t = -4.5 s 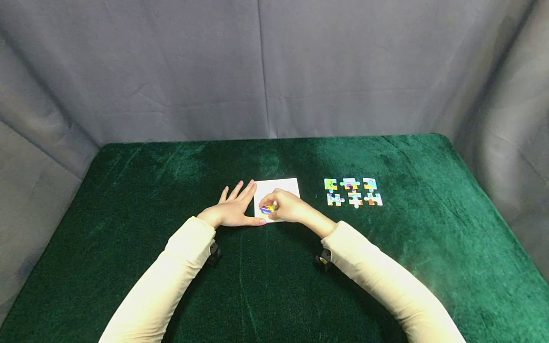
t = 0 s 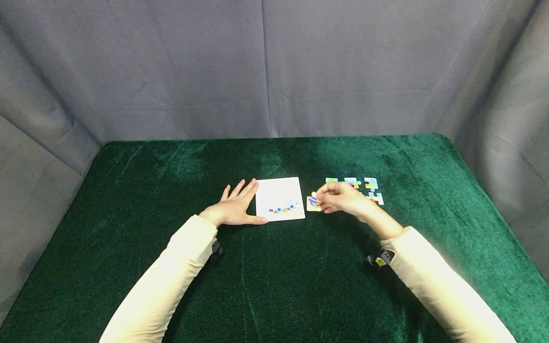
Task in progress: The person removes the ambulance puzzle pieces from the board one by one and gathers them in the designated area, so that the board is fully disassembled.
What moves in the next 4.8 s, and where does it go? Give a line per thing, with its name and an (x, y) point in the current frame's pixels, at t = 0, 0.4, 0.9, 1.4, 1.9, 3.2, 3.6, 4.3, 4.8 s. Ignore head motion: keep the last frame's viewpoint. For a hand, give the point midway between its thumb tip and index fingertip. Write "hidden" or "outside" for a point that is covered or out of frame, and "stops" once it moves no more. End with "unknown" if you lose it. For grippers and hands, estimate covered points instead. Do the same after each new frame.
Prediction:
yellow and purple corner puzzle piece: (314, 204) (335, 207) (342, 213) stops
right hand: (316, 197) (335, 201) (342, 206) (341, 208) (343, 206) (333, 193) (310, 196) (286, 202) (283, 207)

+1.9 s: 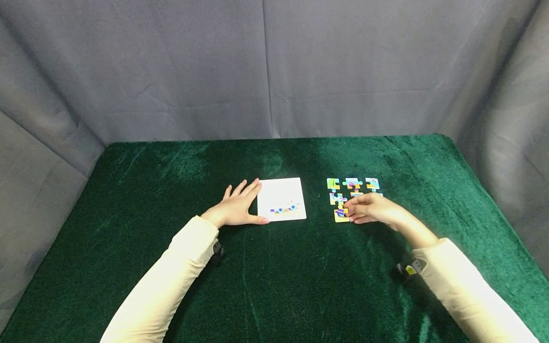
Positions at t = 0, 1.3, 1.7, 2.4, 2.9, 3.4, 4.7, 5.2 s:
right hand: (344, 206) (334, 194) (311, 196) (288, 203) (284, 207) (282, 207) (287, 205) (290, 203)

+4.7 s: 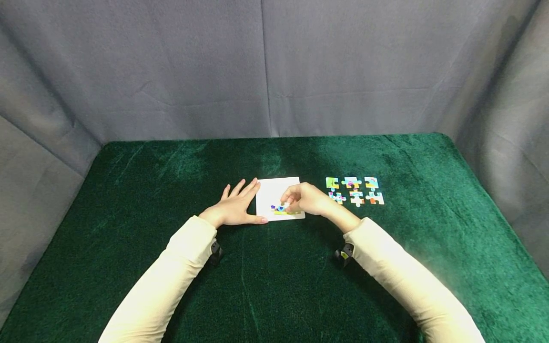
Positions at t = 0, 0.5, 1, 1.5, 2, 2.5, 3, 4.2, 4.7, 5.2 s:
yellow and blue edge puzzle piece with two tabs: (280, 209) (284, 206) (284, 204) (300, 198) (327, 190) (344, 198) (358, 208) (363, 214) stops
right hand: (286, 205) (289, 203) (290, 201) (304, 194) (330, 185) (348, 193) (359, 202) (364, 209) (367, 207) (349, 197)

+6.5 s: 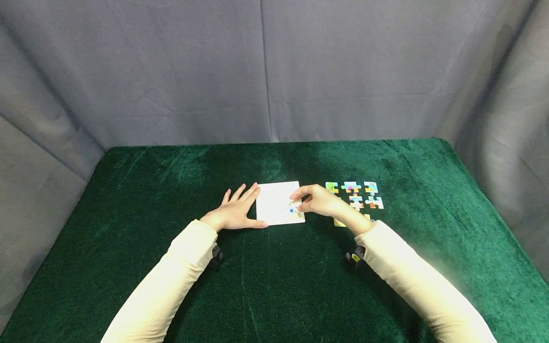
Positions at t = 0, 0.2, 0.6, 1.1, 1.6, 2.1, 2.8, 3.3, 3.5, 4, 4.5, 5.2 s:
yellow corner puzzle piece with blue wheel: (293, 211) (293, 211) (293, 211) (293, 211) (293, 211) (293, 210) (298, 205) (319, 202) (330, 201) (354, 204) (372, 211) (386, 219)
right hand: (295, 202) (294, 206) (293, 210) (292, 211) (293, 207) (295, 205) (304, 200) (322, 197) (331, 196) (352, 196) (368, 203) (382, 213)

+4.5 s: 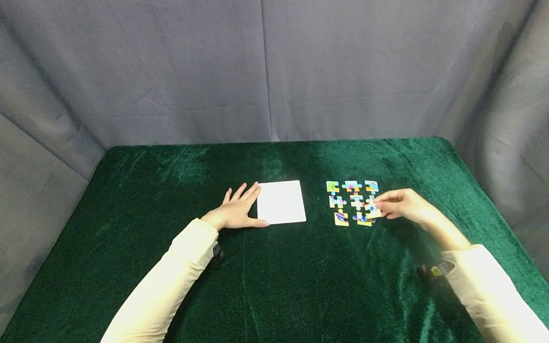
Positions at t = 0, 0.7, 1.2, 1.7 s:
yellow corner puzzle piece with blue wheel: (373, 210) (387, 218) stops
right hand: (369, 202) (383, 212) (384, 212) (385, 207)

